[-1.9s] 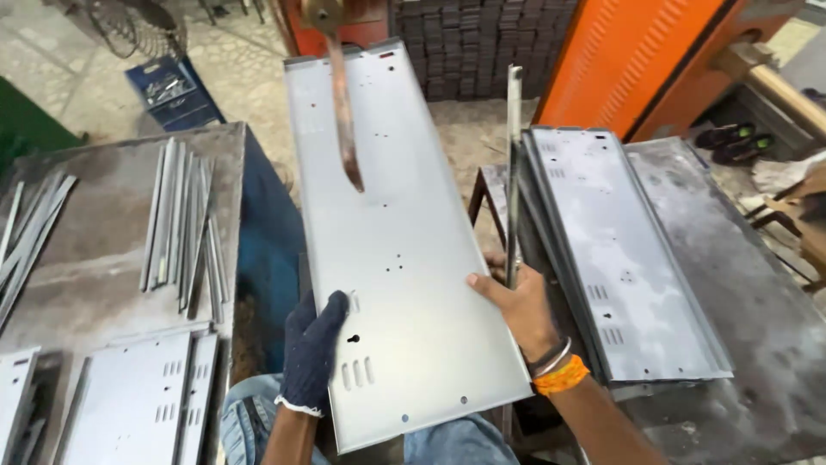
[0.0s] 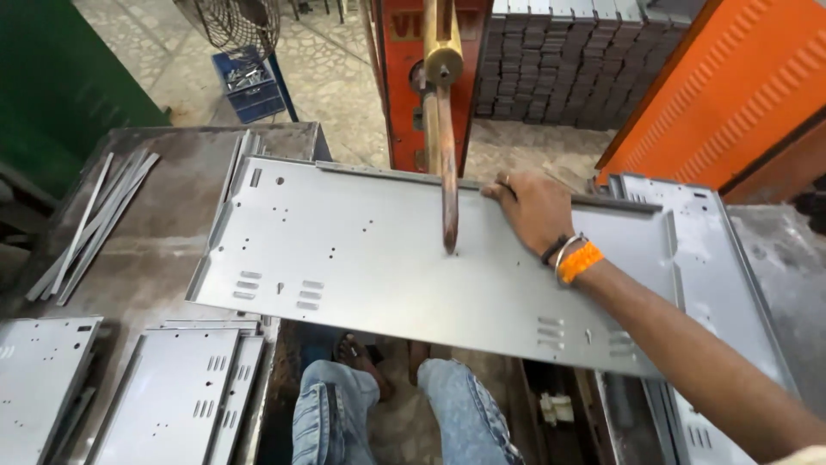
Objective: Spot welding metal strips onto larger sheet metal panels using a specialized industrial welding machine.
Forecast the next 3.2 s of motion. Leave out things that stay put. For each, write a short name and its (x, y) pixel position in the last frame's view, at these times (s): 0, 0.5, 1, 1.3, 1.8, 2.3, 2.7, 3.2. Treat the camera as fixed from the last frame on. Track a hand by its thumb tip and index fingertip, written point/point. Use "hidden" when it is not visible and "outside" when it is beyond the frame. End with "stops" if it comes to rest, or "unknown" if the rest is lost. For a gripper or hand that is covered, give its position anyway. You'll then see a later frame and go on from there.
smooth grey vented sheet metal panel: (432, 265) (444, 261) (444, 262) (446, 262) (439, 281) (467, 278) (463, 274) (452, 282)
dark metal spacer bar: (490, 187) (506, 193) (500, 191) (475, 187) (453, 188) (469, 188) (460, 181) (454, 194)
right hand: (487, 190)/(499, 190) (493, 193)/(504, 195) (496, 189)/(506, 186) (482, 185)/(489, 182) (680, 431)/(668, 445) (653, 455)/(644, 463) (641, 369)/(633, 381) (750, 308)/(736, 340)

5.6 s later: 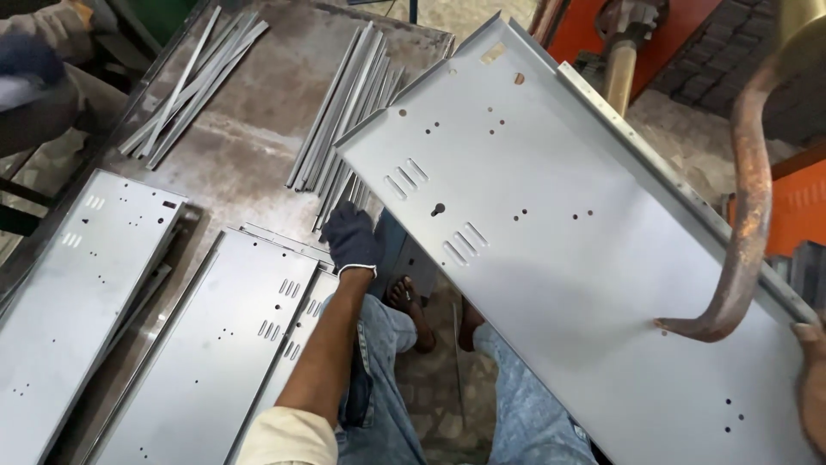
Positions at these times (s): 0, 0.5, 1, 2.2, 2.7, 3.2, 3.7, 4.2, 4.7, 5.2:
smooth grey vented sheet metal panel: hidden (640, 299) (640, 303) (585, 341) (621, 404) (614, 393) (620, 386) (621, 371) (616, 461) outside
dark metal spacer bar: hidden (717, 235) (719, 241) (642, 232) (711, 305) (684, 284) (672, 278) (682, 270) (697, 361) (709, 392)
thin silver metal strip: hidden hidden (386, 157) (367, 295) (693, 291) (677, 272) (675, 267) (686, 259) (691, 346) (708, 381)
left hand: (383, 224)/(366, 224) (368, 224)/(359, 229) (372, 223)/(362, 222) (152, 300)/(169, 278) (533, 284)/(537, 247) (396, 219)/(402, 195) (397, 220)/(419, 198) (435, 216)/(451, 189) (419, 288)/(435, 267) (446, 313)/(440, 292)

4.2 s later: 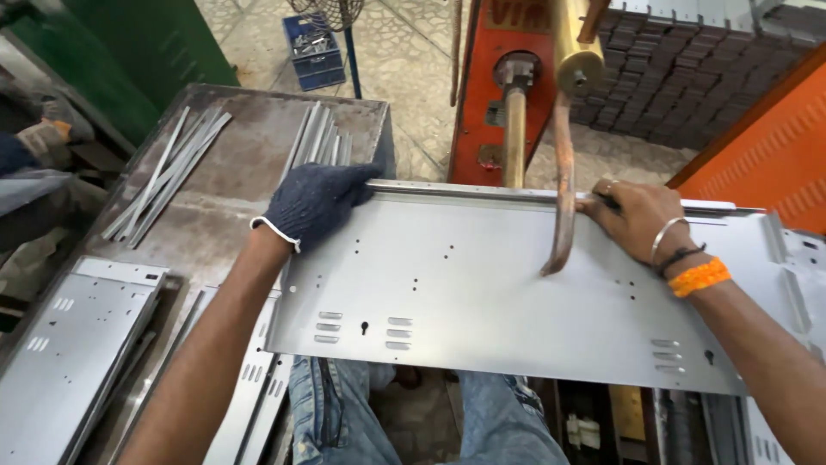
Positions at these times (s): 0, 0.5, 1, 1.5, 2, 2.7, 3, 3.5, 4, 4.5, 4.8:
smooth grey vented sheet metal panel: (523, 284) (601, 396) (673, 452) (687, 416) (723, 450) (765, 434) (706, 437) (619, 448) (590, 432) outside (564, 451)
dark metal spacer bar: (542, 201) (564, 259) (577, 279) (613, 282) (646, 302) (729, 311) (633, 285) (486, 266) (474, 266) (392, 263) (414, 269)
thin silver metal strip: (542, 194) (558, 250) (574, 272) (608, 274) (647, 295) (731, 304) (626, 278) (488, 259) (470, 258) (388, 258) (372, 256)
left hand: (367, 193)/(375, 173) (363, 243)/(372, 227) (386, 260)/(380, 247) (440, 260)/(429, 253) (468, 276)/(462, 271) (519, 261)/(516, 205) (455, 266)/(450, 259) (432, 260)/(426, 207) (519, 278)/(498, 272) (435, 276)/(410, 272) (411, 280)/(403, 264)
right hand: (582, 204)/(595, 196) (609, 260)/(630, 263) (625, 286)/(645, 291) (661, 285)/(677, 286) (698, 305)/(712, 302) (752, 319)/(787, 308) (660, 294)/(687, 280) (595, 279)/(617, 292) (584, 291)/(601, 294) (600, 301)/(594, 288) (582, 301)/(570, 270)

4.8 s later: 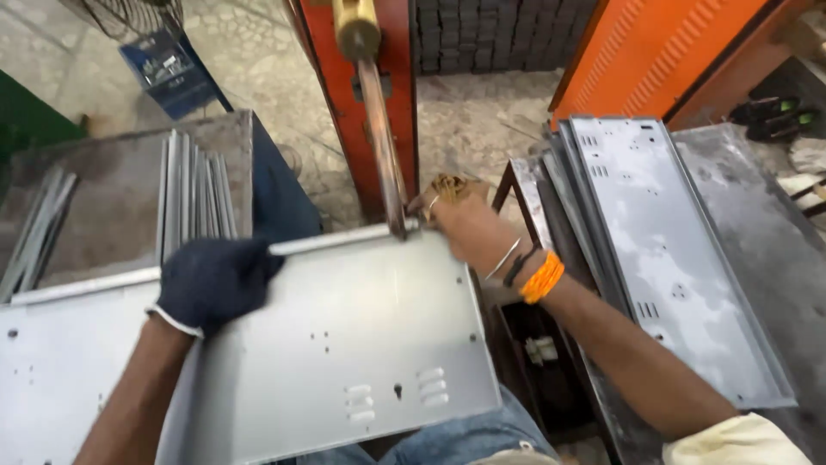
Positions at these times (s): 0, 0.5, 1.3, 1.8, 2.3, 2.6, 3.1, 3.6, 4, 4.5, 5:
smooth grey vented sheet metal panel: (226, 355) outside outside outside (206, 378) (206, 378) (206, 378) (206, 378) (206, 378) hidden hidden
blotchy grey vented sheet metal panel: (669, 252) (669, 252) (669, 252) (669, 252) (669, 252) (669, 252) (669, 252) (593, 234) (493, 217) (402, 230) (373, 218)
dark metal spacer bar: (277, 256) (345, 293) (506, 321) (400, 332) (383, 366) (522, 338) (646, 294) (699, 232) (673, 129) (556, 166) (418, 150)
thin silver metal strip: (226, 258) (292, 299) (325, 348) (100, 453) hidden hidden hidden hidden hidden hidden hidden
left hand: (277, 266)/(267, 254) (331, 304)/(322, 301) (358, 357)/(345, 340) (111, 447)/(110, 453) (262, 345)/(287, 351) (486, 319)/(497, 315) (576, 304)/(580, 312) (557, 288)/(555, 278) (445, 312)/(445, 288) (391, 350)/(388, 324) (346, 280)/(351, 261)
right hand: (450, 228)/(431, 204) (472, 270)/(458, 241) (578, 316)/(578, 288) (470, 368)/(477, 370) (441, 379)/(452, 375) (516, 359)/(534, 350) (622, 296)/(638, 290) (695, 265)/(687, 271) (589, 231)/(581, 220) (604, 193)/(597, 203) (413, 155)/(435, 143)

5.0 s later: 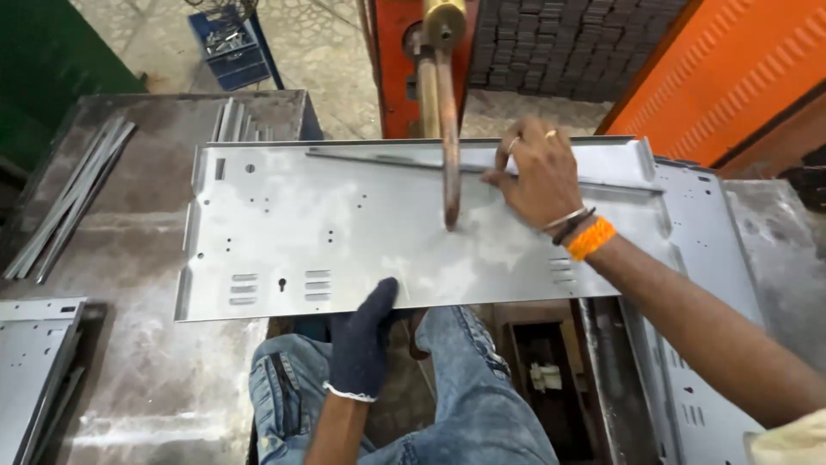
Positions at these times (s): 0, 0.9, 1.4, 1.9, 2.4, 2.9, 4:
blotchy grey vented sheet metal panel: (426, 230) (453, 218) (437, 218) (422, 238) (437, 248) (431, 243) (422, 242)
dark metal spacer bar: (484, 171) (480, 156) (474, 142) (450, 147) (454, 155) (434, 158) (423, 161)
thin silver metal strip: hidden (249, 212) (242, 314) (315, 255) (440, 154) (430, 153) (417, 156)
left hand: (387, 286)/(393, 267) (259, 258)/(252, 265) (214, 362)/(225, 352) unknown
right hand: (478, 175)/(503, 167) (505, 160)/(519, 169) (480, 143)/(483, 140) (463, 145)/(466, 140) (456, 162)/(460, 148) (456, 157)/(456, 150) (459, 157)/(478, 161)

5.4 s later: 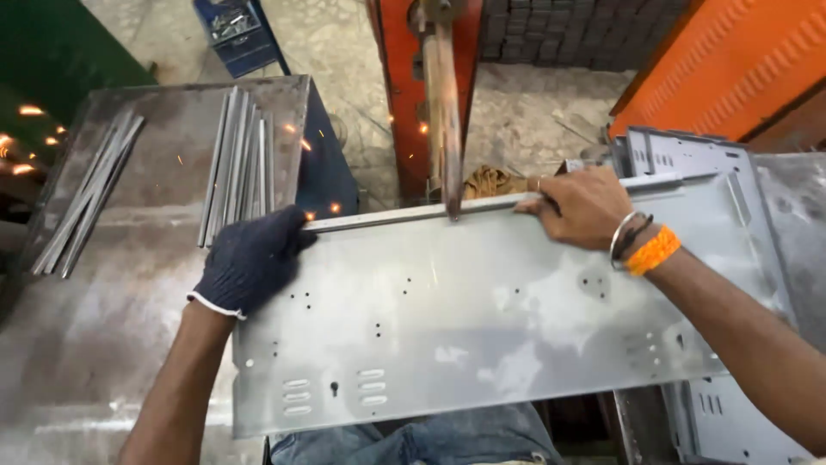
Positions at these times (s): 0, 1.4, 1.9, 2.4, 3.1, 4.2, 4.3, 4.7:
blotchy grey vented sheet metal panel: (497, 307) (630, 299) (418, 325) (386, 321) (313, 340) (270, 374) (277, 378) (321, 418)
dark metal spacer bar: (497, 207) (628, 197) (421, 219) (428, 221) (362, 231) (319, 264) (319, 272) (364, 305)
thin silver metal strip: (490, 201) (628, 190) (413, 215) (387, 223) (302, 239) (258, 275) (263, 284) (301, 319)
left hand: (311, 243)/(307, 228) (408, 205)/(398, 155) (249, 263)/(236, 245) (421, 231)/(412, 220) (362, 239)/(351, 236) (303, 278)/(294, 272) (306, 282)/(296, 277) (349, 316)/(339, 315)
right hand: (524, 209)/(553, 207) (644, 190)/(683, 175) (516, 209)/(537, 200) (484, 217)/(510, 221) (479, 222)/(477, 207) (503, 230)/(492, 224) (503, 233)/(491, 226) (505, 270)/(504, 249)

